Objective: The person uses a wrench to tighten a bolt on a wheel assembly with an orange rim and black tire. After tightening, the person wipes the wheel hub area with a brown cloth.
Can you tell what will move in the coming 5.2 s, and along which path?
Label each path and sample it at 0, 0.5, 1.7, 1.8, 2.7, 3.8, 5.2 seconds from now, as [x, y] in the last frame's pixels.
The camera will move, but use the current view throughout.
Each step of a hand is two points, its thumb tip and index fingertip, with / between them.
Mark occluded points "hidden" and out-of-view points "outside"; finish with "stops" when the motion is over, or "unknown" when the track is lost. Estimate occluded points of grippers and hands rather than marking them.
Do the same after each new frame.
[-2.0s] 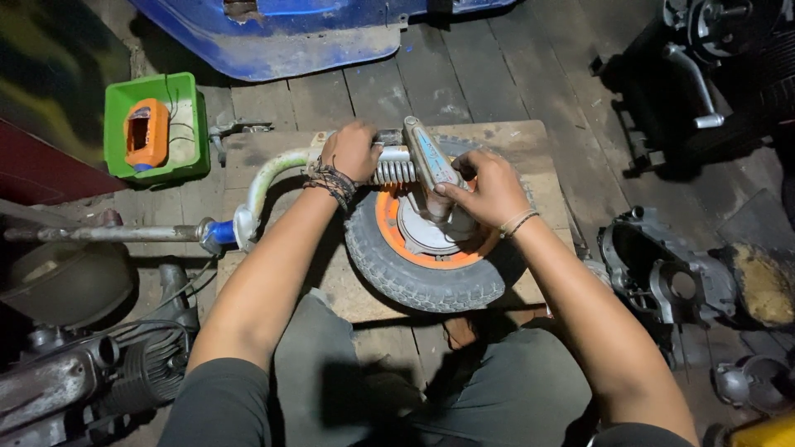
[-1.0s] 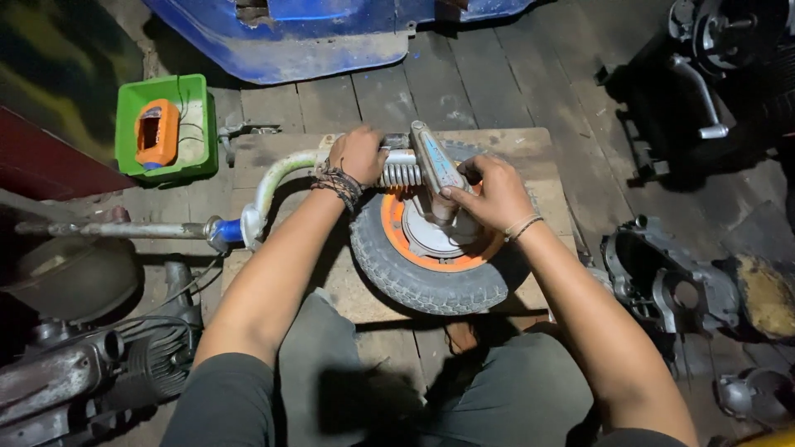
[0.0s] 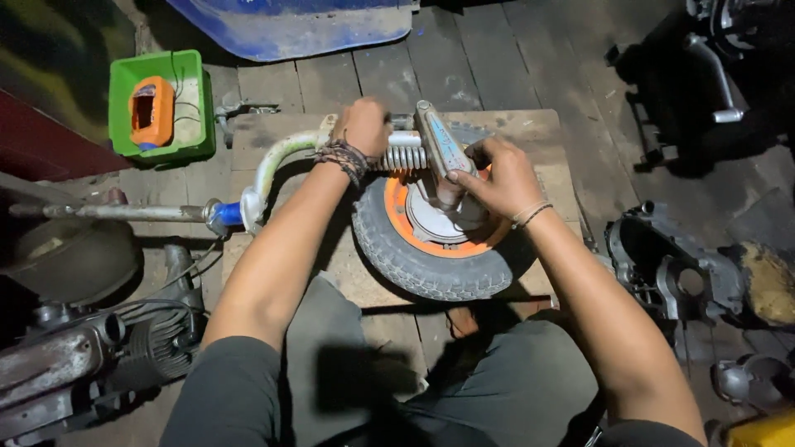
left hand: [390, 131]/[382, 127] [382, 108]/[375, 105] [399, 109]/[396, 110] [407, 112]/[401, 110] [414, 109]/[401, 115] [422, 117]/[401, 131] [416, 109]/[396, 124]

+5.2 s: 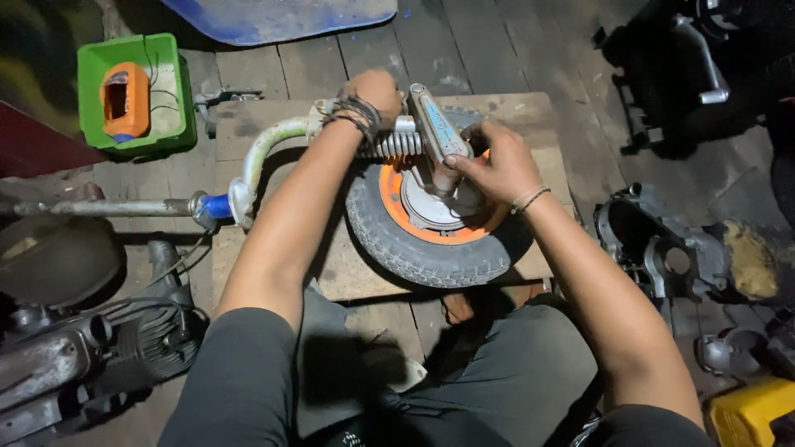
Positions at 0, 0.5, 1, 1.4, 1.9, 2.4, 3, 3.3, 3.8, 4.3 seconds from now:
left hand: [405, 93]/[385, 109] [404, 86]/[383, 102] [405, 91]/[394, 103] [391, 87]/[380, 94] [407, 104]/[389, 116] [384, 77]/[373, 95] [396, 101]/[385, 115] [401, 94]/[385, 107] [393, 94]/[386, 103] [372, 72]/[340, 83]

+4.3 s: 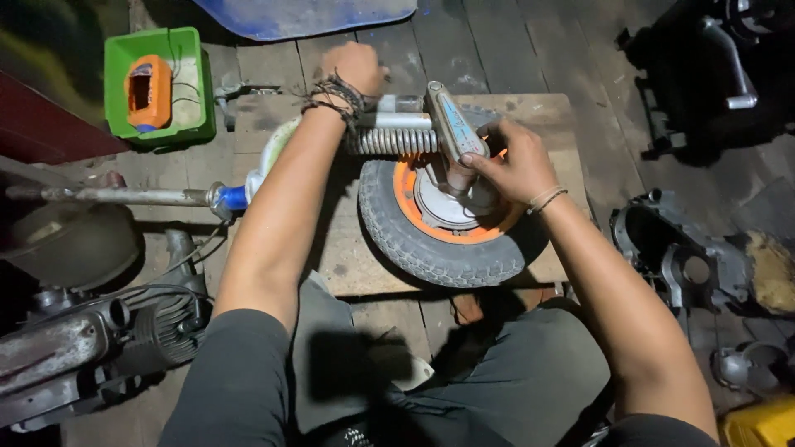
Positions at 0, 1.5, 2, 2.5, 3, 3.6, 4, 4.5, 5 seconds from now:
small metal wrench: hidden [421, 91] [417, 103] hidden hidden hidden hidden hidden [335, 100]
left hand: [392, 69]/[360, 80] [424, 89]/[409, 106] [416, 99]/[398, 111] [406, 81]/[399, 100] [403, 101]/[382, 108] [406, 107]/[384, 116] [385, 74]/[357, 80] [373, 79]/[352, 83] [321, 82]/[311, 78]

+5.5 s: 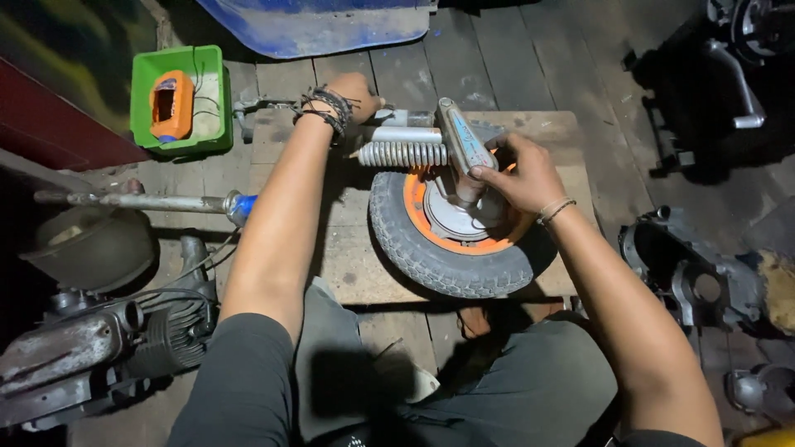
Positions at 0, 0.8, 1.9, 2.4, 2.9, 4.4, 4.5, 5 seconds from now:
small metal wrench: [379, 102] [440, 91] [623, 223] [632, 297] [551, 327] [433, 178] [417, 179] [359, 237]
brown cloth: [475, 320] [475, 320] [475, 320] [475, 320] [559, 337] [600, 235] [583, 231] [538, 252]
left hand: [386, 102]/[363, 115] [444, 94]/[431, 112] [610, 224]/[600, 237] [626, 298]/[612, 306] [549, 328]/[546, 324] [426, 163]/[402, 171] [415, 170]/[397, 176] [355, 196]/[335, 202]
right hand: [475, 169]/[491, 149] [474, 173]/[487, 149] [634, 287]/[651, 279] [631, 346]/[637, 341] [567, 372]/[566, 372] [662, 138]/[688, 135] [619, 147]/[636, 133] [525, 211]/[525, 203]

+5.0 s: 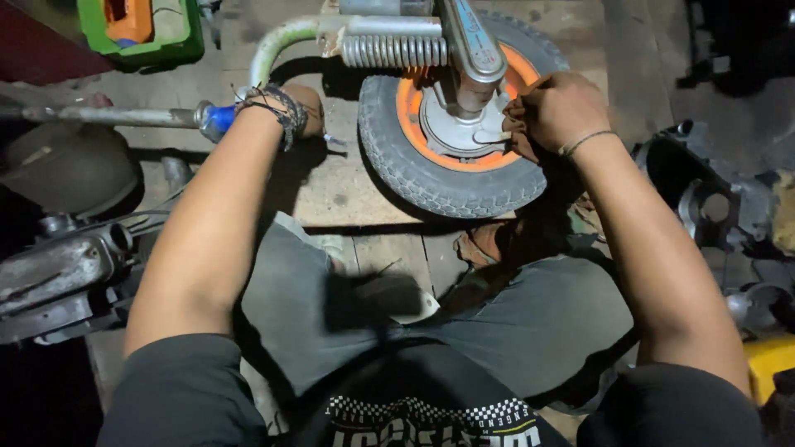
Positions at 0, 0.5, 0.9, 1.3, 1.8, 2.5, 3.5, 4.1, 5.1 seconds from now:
brown cloth: [534, 161] [557, 169] [537, 203] [542, 207] [563, 186] [549, 197] [543, 198] [549, 192] [552, 204]
left hand: [326, 95]/[303, 102] [397, 72]/[387, 52] [503, 70]/[515, 27] [528, 63]/[528, 38] [531, 66]/[511, 56] [529, 66]/[511, 59] [530, 70]/[506, 63] [531, 72]/[507, 60] [531, 77]/[510, 63]
right hand: [524, 112]/[525, 103] [566, 89]/[569, 98] [503, 110]/[522, 100] [506, 118]/[515, 109] [570, 88]/[539, 91] [524, 124]/[517, 135] [509, 120]/[529, 110] [539, 96]/[535, 82] [481, 128]/[522, 125]

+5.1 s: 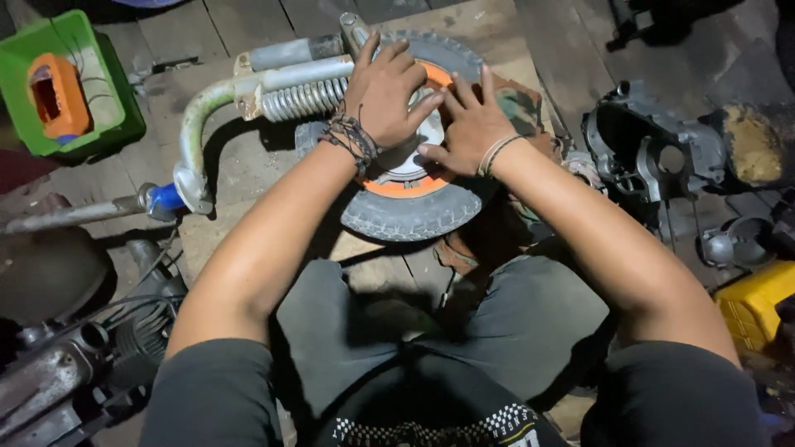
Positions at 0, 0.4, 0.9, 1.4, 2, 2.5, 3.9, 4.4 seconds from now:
brown cloth: [503, 205] [499, 209] [500, 200] [495, 198] [501, 225] [494, 219] [492, 227] [496, 222]
right hand: [415, 151]/[457, 136] [437, 132]/[450, 125] [453, 124]/[467, 127] [489, 164]/[488, 131] [465, 198]/[446, 196] [472, 176]/[445, 178] [435, 191]/[433, 190] [464, 139]/[484, 127]

